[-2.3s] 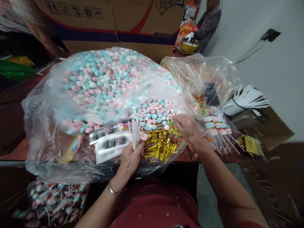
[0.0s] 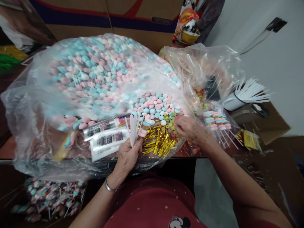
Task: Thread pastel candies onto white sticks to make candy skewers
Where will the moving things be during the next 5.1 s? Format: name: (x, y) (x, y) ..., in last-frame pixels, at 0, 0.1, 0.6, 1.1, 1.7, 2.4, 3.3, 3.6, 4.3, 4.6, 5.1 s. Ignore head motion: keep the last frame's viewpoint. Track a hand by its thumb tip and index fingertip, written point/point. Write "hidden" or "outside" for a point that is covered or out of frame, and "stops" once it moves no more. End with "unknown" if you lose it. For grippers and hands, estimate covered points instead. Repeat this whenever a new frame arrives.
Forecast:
bunch of white sticks: (133, 128) (134, 128) (134, 130) (135, 128) (135, 129) (134, 130) (135, 130) (142, 133) (143, 129) stops
candy skewer: (143, 132) (142, 133) (143, 133) (143, 132) (143, 133) (143, 133) (143, 133) (150, 135) (149, 132) stops
yellow gummy candy: hidden hidden hidden hidden hidden hidden hidden (166, 119) (158, 119) (156, 121) (151, 125)
left hand: (142, 138)/(140, 147) (142, 138)/(141, 147) (143, 138)/(141, 148) (143, 137)/(141, 148) (142, 139)/(141, 148) (141, 139)/(141, 147) (143, 139)/(141, 148) (147, 141)/(148, 144) (146, 139)/(148, 144) (146, 139)/(143, 149) (145, 139)/(142, 148)
right hand: (176, 125)/(176, 129) (175, 127)/(175, 130) (176, 129)/(174, 132) (178, 130)/(173, 133) (177, 127)/(176, 130) (173, 130)/(172, 133) (172, 128)/(171, 132) (167, 119)/(169, 117) (160, 119)/(158, 116) (160, 120)/(155, 118) (155, 128)/(148, 124)

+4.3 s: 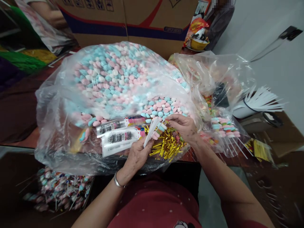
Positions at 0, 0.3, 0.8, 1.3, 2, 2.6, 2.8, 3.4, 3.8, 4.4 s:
bunch of white sticks: (151, 131) (151, 131) (148, 131) (139, 130) (139, 129) (139, 129) (139, 128) (139, 128) (140, 129) (142, 130)
candy skewer: (157, 134) (157, 133) (154, 134) (149, 132) (149, 131) (148, 131) (149, 131) (149, 131) (149, 131) (152, 130)
yellow gummy candy: (166, 122) (164, 123) (159, 127) (153, 123) (153, 121) (153, 121) (154, 120) (154, 120) (154, 120) (157, 120)
left hand: (153, 141)/(154, 146) (153, 141)/(150, 150) stops
right hand: (168, 122)/(166, 120) (168, 123)/(163, 121) (163, 130)/(156, 126) (173, 117)/(169, 117) (174, 117)/(171, 116) (160, 125)/(157, 125) (162, 124)/(159, 125) (165, 126)/(163, 127) (164, 128)/(160, 128) (166, 122)/(165, 120)

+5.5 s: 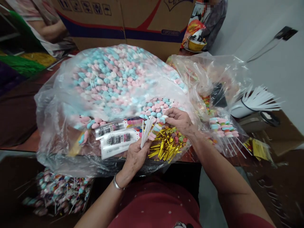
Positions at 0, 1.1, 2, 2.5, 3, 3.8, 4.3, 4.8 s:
bunch of white sticks: (146, 132) (146, 133) (145, 132) (142, 131) (140, 134) (137, 132) (132, 130) (137, 130)
candy skewer: (154, 133) (154, 133) (152, 132) (153, 130) (163, 123) (222, 127) stops
candy skewer: hidden hidden hidden hidden hidden hidden (144, 132) (151, 131)
white pastel candy: (164, 118) (166, 116) (155, 122) (157, 121) (170, 113) hidden hidden hidden
left hand: (151, 140)/(147, 152) (151, 141)/(147, 151) (151, 139)/(147, 150) (150, 139)/(149, 152) (152, 143)/(150, 147) (147, 140)/(149, 141) (144, 138)/(148, 147) (149, 140)/(149, 144)
right hand: (164, 119)/(165, 117) (166, 118)/(165, 115) (160, 127)/(153, 121) (153, 130)/(160, 113) (163, 126)/(167, 115) (222, 124)/(220, 117) (172, 115)/(169, 115) (167, 115)/(165, 115)

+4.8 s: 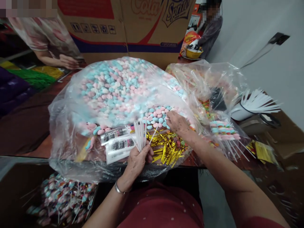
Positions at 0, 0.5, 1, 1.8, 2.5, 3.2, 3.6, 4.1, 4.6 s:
bunch of white sticks: (140, 135) (140, 135) (141, 134) (141, 135) (141, 135) (146, 137) (149, 136) (148, 135) (145, 136)
blue pastel candy: hidden hidden hidden hidden hidden (168, 121) (166, 121) (164, 124) (159, 129)
right hand: (168, 120)/(166, 120) (169, 122)/(166, 122) (166, 128)/(162, 128) (167, 125)/(163, 125) (164, 130)/(162, 132) (168, 121)/(170, 119) (167, 122)/(170, 120) (164, 126)/(164, 123) (162, 129)/(157, 127)

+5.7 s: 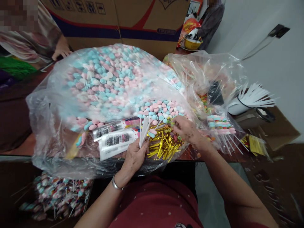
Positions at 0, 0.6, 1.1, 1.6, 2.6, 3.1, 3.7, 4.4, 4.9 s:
yellow gummy candy: (173, 122) (165, 122) (160, 125) hidden hidden hidden hidden hidden hidden
right hand: (173, 126)/(171, 127) (164, 123)/(164, 119) (164, 128)/(157, 124) (165, 117)/(162, 116) (167, 118)/(164, 119) (164, 123)/(161, 123) (163, 123)/(160, 123) (161, 117)/(165, 114) (162, 117)/(166, 114)

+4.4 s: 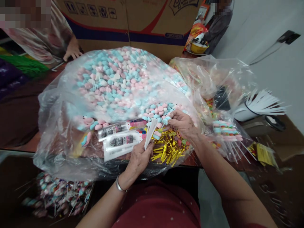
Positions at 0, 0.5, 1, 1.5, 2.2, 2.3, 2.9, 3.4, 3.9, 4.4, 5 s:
blue pastel candy: (167, 118) (168, 119) (165, 122) (161, 125) (159, 127) (159, 127) (161, 128) (164, 130) stops
right hand: (166, 121)/(170, 118) (167, 121)/(171, 117) (166, 123)/(166, 120) (164, 128)/(158, 125) (183, 122)/(179, 120) (181, 125)/(180, 126) (175, 127)/(175, 129) (172, 126)/(174, 126) (170, 127)/(172, 125) (171, 127)/(166, 124) (169, 125)/(166, 123)

